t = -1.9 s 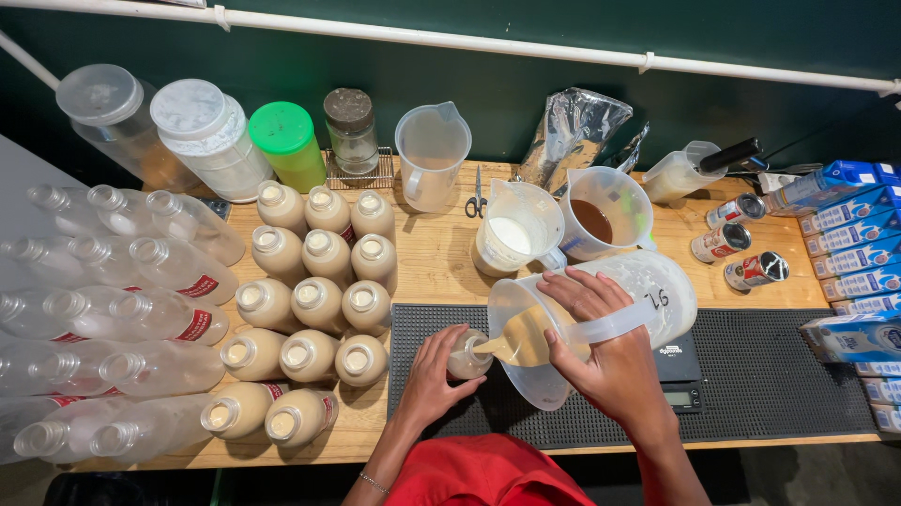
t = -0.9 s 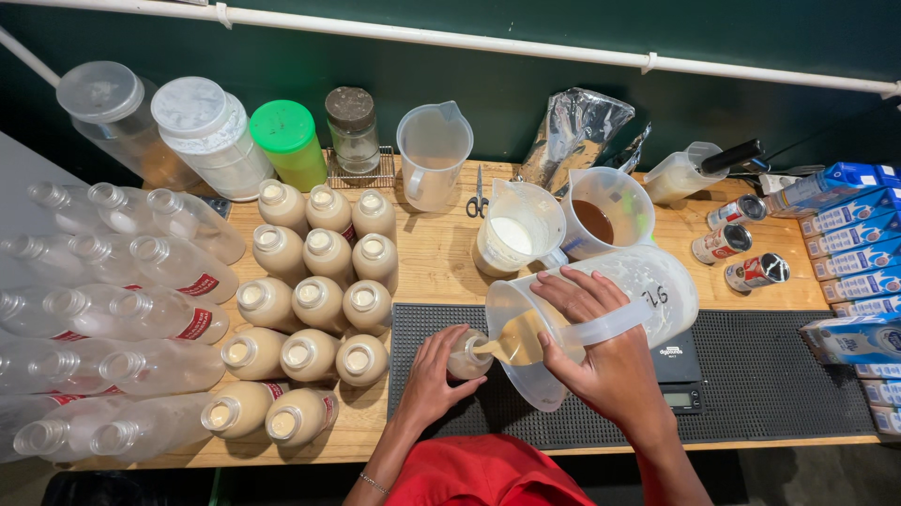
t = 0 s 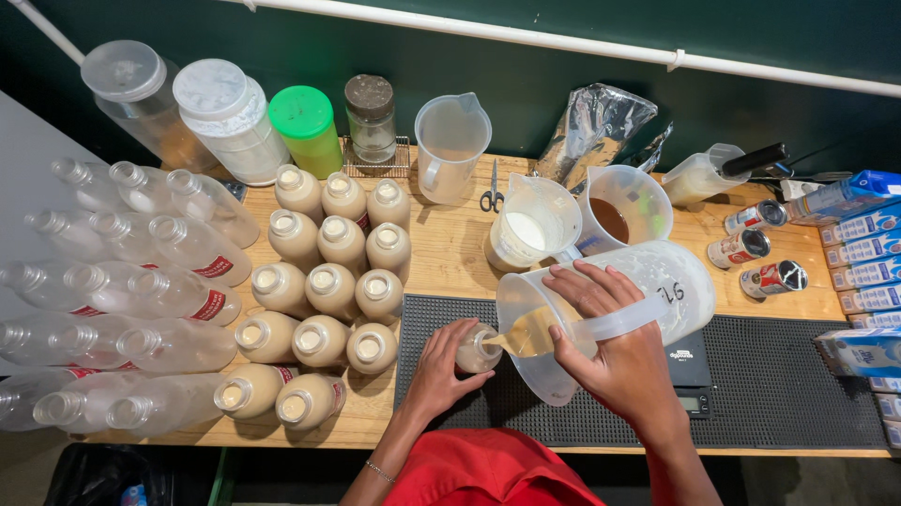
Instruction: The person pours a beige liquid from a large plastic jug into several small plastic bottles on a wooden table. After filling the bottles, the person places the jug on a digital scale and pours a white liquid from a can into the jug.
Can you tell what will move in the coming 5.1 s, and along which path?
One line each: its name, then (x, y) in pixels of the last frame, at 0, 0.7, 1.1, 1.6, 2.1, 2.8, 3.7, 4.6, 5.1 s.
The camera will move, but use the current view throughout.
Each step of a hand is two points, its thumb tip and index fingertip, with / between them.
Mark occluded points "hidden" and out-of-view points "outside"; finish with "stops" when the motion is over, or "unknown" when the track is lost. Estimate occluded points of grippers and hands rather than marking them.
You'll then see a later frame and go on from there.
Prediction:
large clear plastic jug marked 91: (601, 313) (604, 312) (597, 313) (597, 309) (598, 307) (593, 300) (598, 294) (597, 328) (559, 331)
right hand: (552, 328)/(543, 282) (555, 328)/(545, 280) (541, 333)/(535, 288) (533, 333)/(528, 288) (531, 336)/(524, 289) (516, 343)/(510, 294) (507, 351)/(500, 301) (545, 328)/(546, 283) (610, 309)/(593, 284)

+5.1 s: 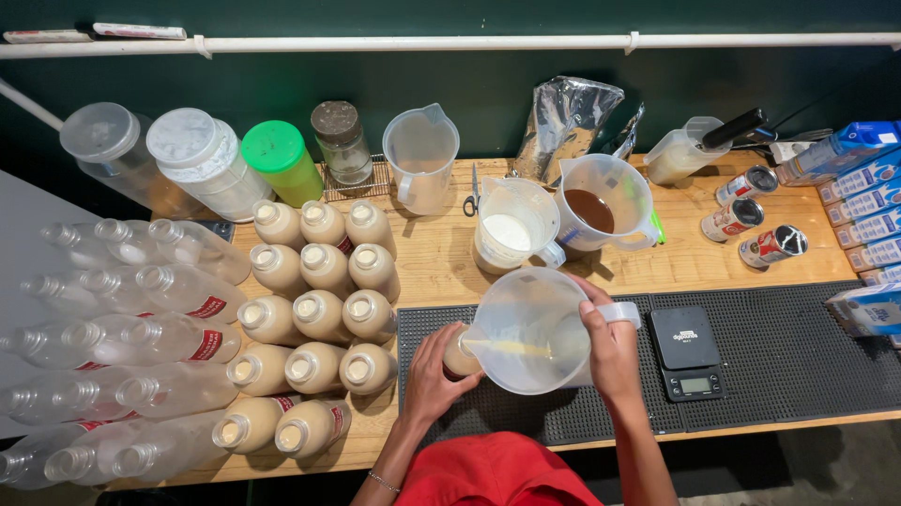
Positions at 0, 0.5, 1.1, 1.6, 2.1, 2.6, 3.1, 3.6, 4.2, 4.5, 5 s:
large clear plastic jug marked 91: (538, 332) (552, 317) (554, 319) (549, 322) (547, 328) (548, 329) (574, 368) (668, 403) (777, 365) (780, 346) (766, 330)
small clear plastic bottle: (460, 354) (461, 324) (462, 315) stops
left hand: (482, 371)/(460, 324) (484, 341)/(452, 294) (488, 330)/(454, 285) (484, 330)/(451, 285) (483, 338)/(438, 293) (498, 376)/(479, 344) (539, 388)/(526, 350) (633, 412)/(618, 369) (760, 376)/(729, 337) (766, 362)/(730, 324) (764, 352)/(723, 315)
right hand: (584, 304)/(567, 280) (620, 315)/(598, 286) (618, 325)/(605, 297) (610, 326)/(597, 297) (607, 341)/(593, 318) (614, 346)/(592, 325) (642, 379)/(621, 351) (756, 430)/(724, 396) (883, 383)/(837, 355) (883, 357)/(836, 333) (860, 344)/(819, 319)

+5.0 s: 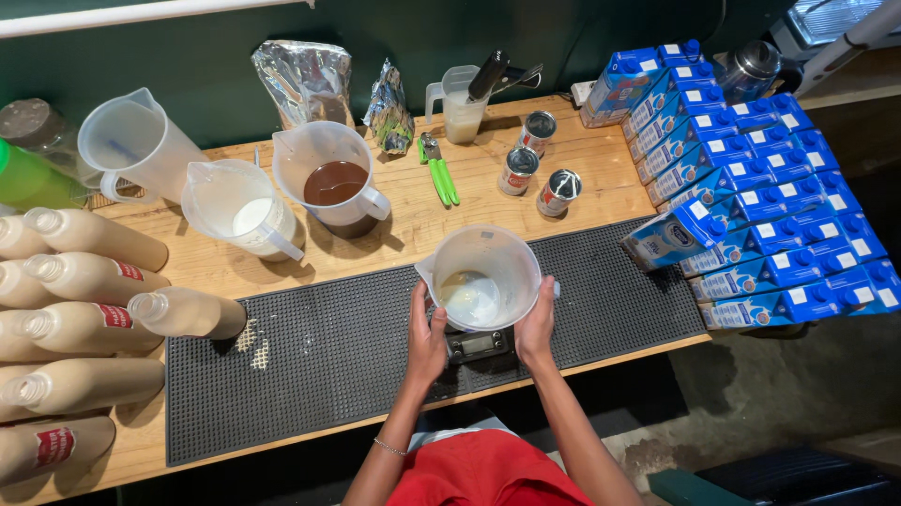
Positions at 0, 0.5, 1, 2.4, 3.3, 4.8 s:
left hand: (439, 306)/(428, 274) (426, 319)/(420, 294) (458, 360)/(438, 328) (466, 366)/(445, 331) (464, 369)/(443, 332) (559, 498)/(567, 486)
right hand: (549, 280)/(525, 259) (514, 338)/(515, 325) (496, 341)/(502, 323) (499, 341)/(504, 325) (519, 335)/(513, 316) (519, 339)/(513, 322)

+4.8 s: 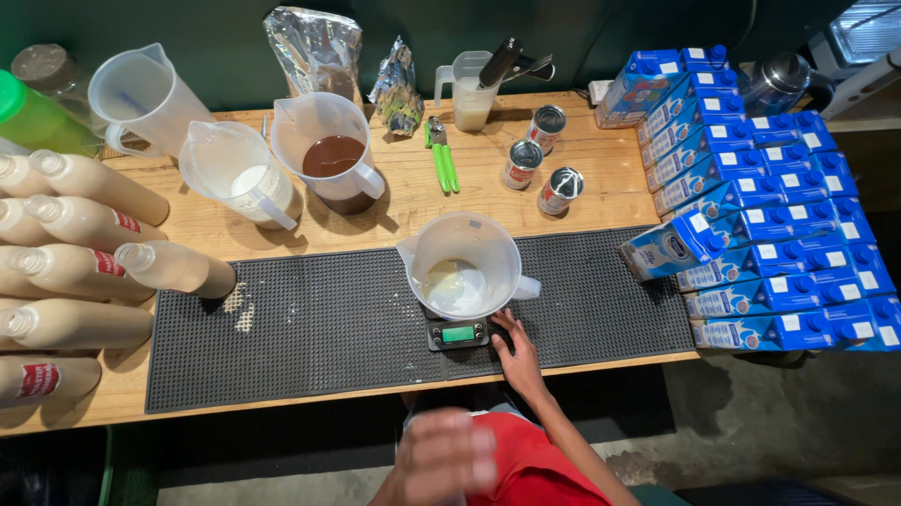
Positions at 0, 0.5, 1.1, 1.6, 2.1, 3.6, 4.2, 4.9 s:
red and white Carnation milk can: (560, 191) (560, 191) (560, 191) (559, 216) (537, 288) (529, 309) (537, 351) (559, 244)
right hand: (495, 336)/(492, 318) (545, 287)/(552, 266) (544, 190)/(591, 168) (543, 214)/(593, 188) (520, 302)/(570, 263) (567, 328)/(567, 315) (555, 360)/(545, 342) (521, 289)/(598, 231)

